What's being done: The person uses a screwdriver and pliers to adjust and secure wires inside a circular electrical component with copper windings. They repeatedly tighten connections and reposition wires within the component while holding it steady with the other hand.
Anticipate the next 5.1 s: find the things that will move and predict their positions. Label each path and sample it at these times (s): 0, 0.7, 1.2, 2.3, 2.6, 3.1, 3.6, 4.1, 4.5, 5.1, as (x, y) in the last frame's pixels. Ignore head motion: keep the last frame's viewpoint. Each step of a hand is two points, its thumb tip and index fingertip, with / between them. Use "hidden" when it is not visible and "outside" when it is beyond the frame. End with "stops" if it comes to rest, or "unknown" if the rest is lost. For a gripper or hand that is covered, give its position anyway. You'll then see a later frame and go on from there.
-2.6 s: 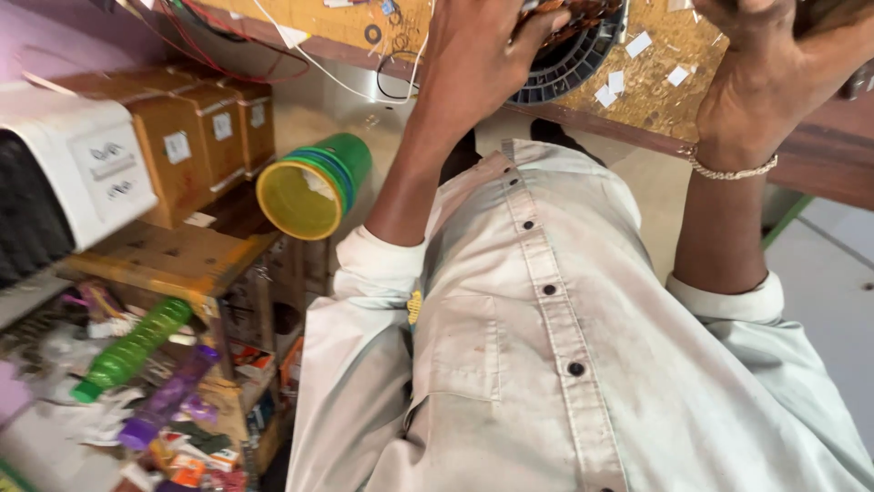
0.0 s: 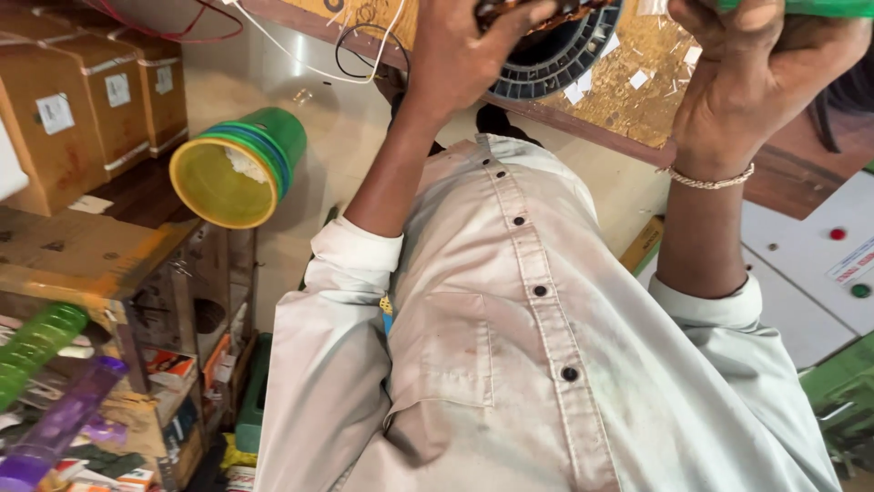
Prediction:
green-handled screwdriver: (744, 4) (713, 33) (690, 51) (643, 13) (656, 11) (739, 26) outside (681, 9) outside outside
circular stator with copper windings: hidden (548, 5) (540, 3) (535, 12) (543, 13) (536, 5) outside outside outside outside
right hand: (751, 6)/outside (663, 45)/outside (641, 57)/(696, 21) (592, 41)/(632, 11) (628, 56)/outside (714, 23)/(749, 5) outside (646, 24)/outside (641, 11)/outside (658, 16)/(657, 6)

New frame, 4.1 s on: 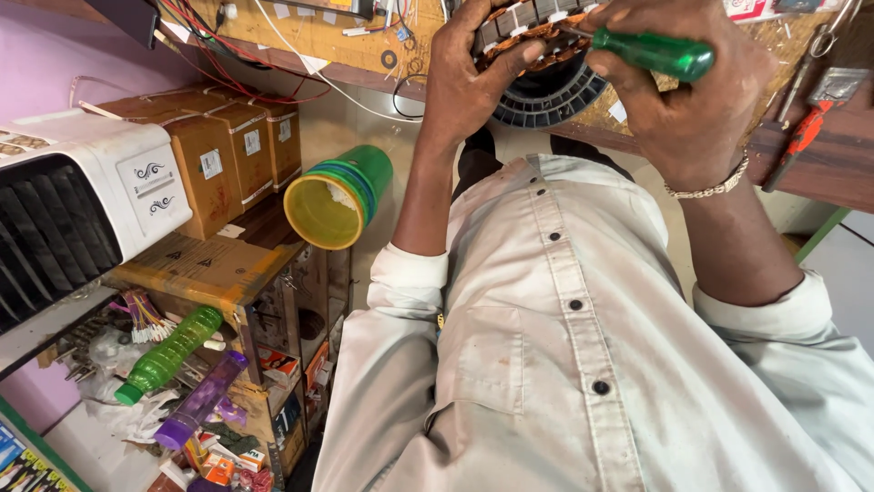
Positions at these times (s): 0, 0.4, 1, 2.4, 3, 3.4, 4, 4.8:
green-handled screwdriver: (628, 45) (630, 35) (626, 36) (668, 27) (632, 26) (619, 51) (615, 40) (680, 54)
circular stator with copper windings: (535, 30) (536, 33) (543, 38) (538, 36) (537, 40) (534, 41) (537, 41) (531, 50)
left hand: (540, 48)/outside (541, 51)/outside (551, 53)/(532, 14) (522, 33)/outside (528, 42)/(516, 11) (532, 43)/(521, 16) (535, 43)/(524, 28) (508, 31)/(498, 25)
right hand: (598, 62)/(632, 26) (591, 52)/(612, 26) (611, 53)/(609, 44) (643, 68)/(655, 31) (612, 63)/(628, 36) (590, 61)/(615, 34) (593, 69)/(619, 51) (632, 51)/(656, 51)

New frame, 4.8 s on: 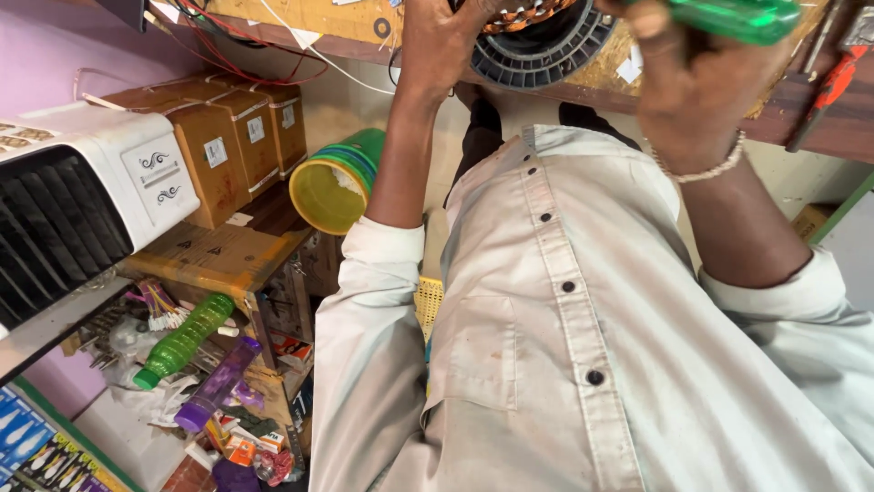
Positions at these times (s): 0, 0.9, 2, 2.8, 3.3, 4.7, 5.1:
green-handled screwdriver: (690, 8) hidden (617, 18) outside outside (591, 20) (576, 16)
circular stator with copper windings: (526, 11) outside (518, 4) outside outside (523, 5) (518, 3)
left hand: outside outside outside outside outside (540, 17)/outside (537, 19)/outside
right hand: (634, 8)/(663, 6) outside/(677, 11) (590, 22)/(614, 8) (660, 5)/outside outside (568, 34)/(583, 8) (556, 29)/(564, 9)

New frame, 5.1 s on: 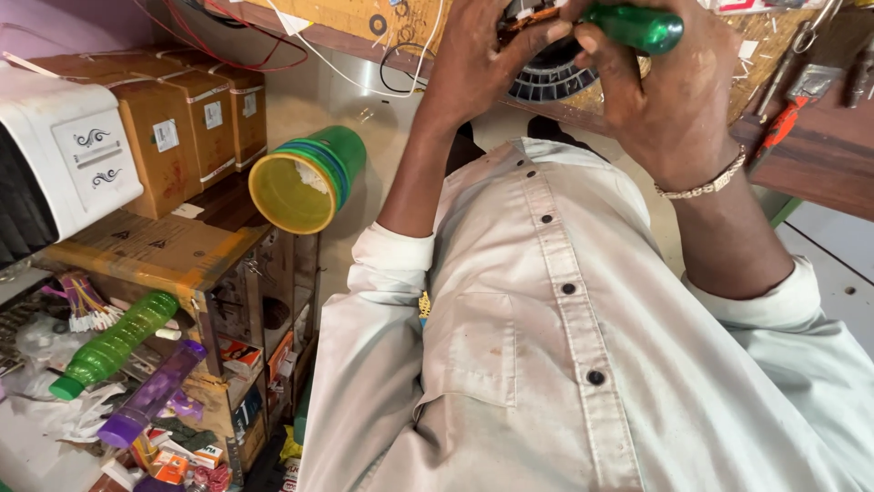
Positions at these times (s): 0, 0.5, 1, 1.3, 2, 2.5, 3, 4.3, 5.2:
green-handled screwdriver: (615, 22) (709, 59) (803, 46) (789, 44) (683, 32) (659, 52) (657, 44) (636, 67) (730, 32)
circular stator with copper windings: (537, 12) (559, 14) (547, 12) (555, 6) (560, 10) (559, 8) (557, 9) (557, 13) (545, 20)
left hand: (554, 30)/outside (552, 36)/outside (532, 37)/outside (528, 38)/outside (555, 39)/outside (559, 26)/outside (564, 20)/outside (537, 43)/outside (550, 22)/outside
right hand: (593, 33)/(605, 13) (665, 56)/(703, 35) (812, 52)/(797, 51) (779, 44)/(793, 39) (645, 38)/(678, 14) (620, 28)/(632, 19) (626, 36)/(641, 18) (604, 53)/(635, 40) (688, 33)/(731, 10)

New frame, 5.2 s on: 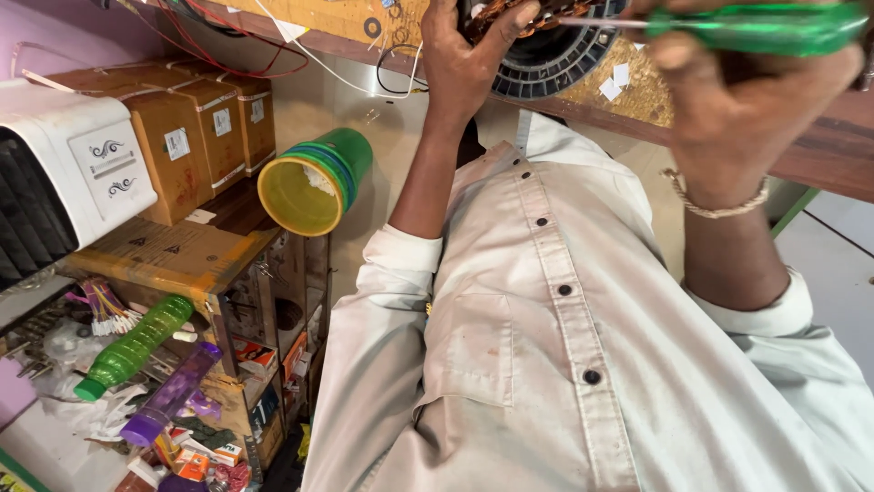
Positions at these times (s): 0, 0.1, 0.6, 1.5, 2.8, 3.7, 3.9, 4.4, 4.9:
green-handled screwdriver: (703, 26) (732, 10) (723, 5) (708, 15) outside outside outside outside (725, 3)
circular stator with copper windings: (526, 16) (526, 14) (547, 4) hidden outside outside outside outside outside
right hand: (661, 28)/(705, 4) (698, 25)/(733, 3) (703, 14)/(713, 4) (677, 53)/(709, 17) outside outside outside (698, 11)/outside (685, 25)/outside

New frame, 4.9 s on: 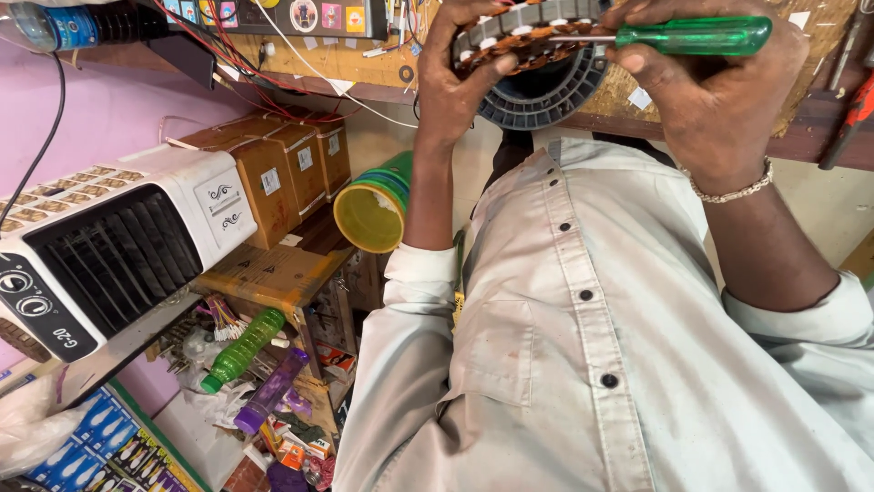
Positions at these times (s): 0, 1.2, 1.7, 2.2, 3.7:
green-handled screwdriver: (658, 37) (645, 31) (716, 25) hidden (653, 15)
circular stator with copper windings: (530, 33) (537, 38) (531, 31) (463, 102) (497, 49)
left hand: (513, 60)/(492, 14) (524, 40)/outside (524, 30)/outside (420, 103)/(427, 31) (483, 69)/(462, 14)
right hand: (621, 62)/(636, 34) (606, 43)/(619, 23) (703, 29)/(718, 13) (867, 1)/(821, 4) outside

